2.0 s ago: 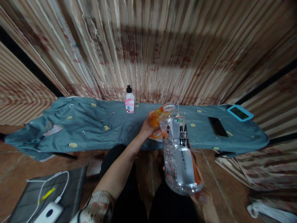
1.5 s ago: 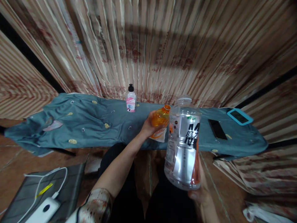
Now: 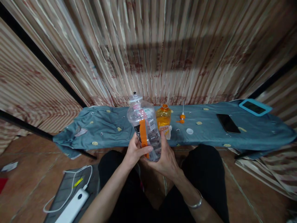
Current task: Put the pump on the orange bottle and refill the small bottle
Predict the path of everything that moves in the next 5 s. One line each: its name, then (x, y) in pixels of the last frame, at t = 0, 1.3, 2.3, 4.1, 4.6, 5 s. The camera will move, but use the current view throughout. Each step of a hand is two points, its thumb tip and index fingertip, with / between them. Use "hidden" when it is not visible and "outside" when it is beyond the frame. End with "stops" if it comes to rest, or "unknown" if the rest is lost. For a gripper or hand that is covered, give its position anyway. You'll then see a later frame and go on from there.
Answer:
large clear plastic bottle: (145, 129) (130, 118) stops
left hand: (154, 148)/(146, 133) (137, 125)/(127, 122) (135, 136)/(121, 130) (165, 129)/(158, 118) stops
right hand: (145, 156)/(164, 133) (168, 149)/(178, 134) (178, 136)/(183, 127) unknown

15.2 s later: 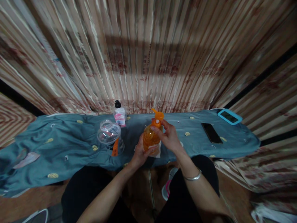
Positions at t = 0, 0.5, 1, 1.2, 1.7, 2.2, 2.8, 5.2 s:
white tissue: (156, 152) (156, 152) (156, 152) (156, 152) (154, 154) (163, 144) (149, 130) (153, 134)
right hand: (150, 126)/(151, 124) (152, 125)/(155, 121) (151, 129)/(155, 122) (163, 134)/(164, 125) (155, 144)/(159, 137) (168, 137)/(168, 141) (142, 122)/(147, 118) (157, 131)/(164, 116)

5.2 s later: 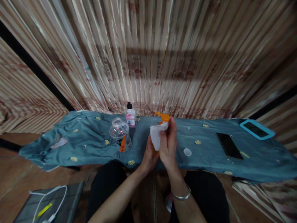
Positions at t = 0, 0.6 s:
orange bottle: (156, 141) (165, 141)
orange pump with tube: (164, 118) (173, 121)
white tissue: (157, 134) (169, 134)
left hand: (166, 151)/(154, 132) (166, 163)/(160, 142)
right hand: (162, 132)/(170, 119) (161, 129)/(168, 126)

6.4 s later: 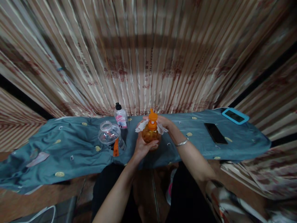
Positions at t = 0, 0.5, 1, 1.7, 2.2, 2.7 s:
orange bottle: (151, 133) (153, 132) (153, 132) (151, 131) (145, 133) (147, 133)
orange pump with tube: (153, 118) (156, 116) (155, 115) (154, 114) (145, 114) (149, 114)
white tissue: (151, 126) (165, 136) (152, 134) (156, 145) (162, 138) (167, 125)
left hand: (159, 140)/(148, 130) (159, 140)/(139, 123) unknown
right hand: (148, 108)/(146, 112) (153, 118)/(150, 120) (156, 130)/(159, 118) (149, 149)/(154, 142) (158, 140)/(160, 138) (165, 124)/(167, 121)

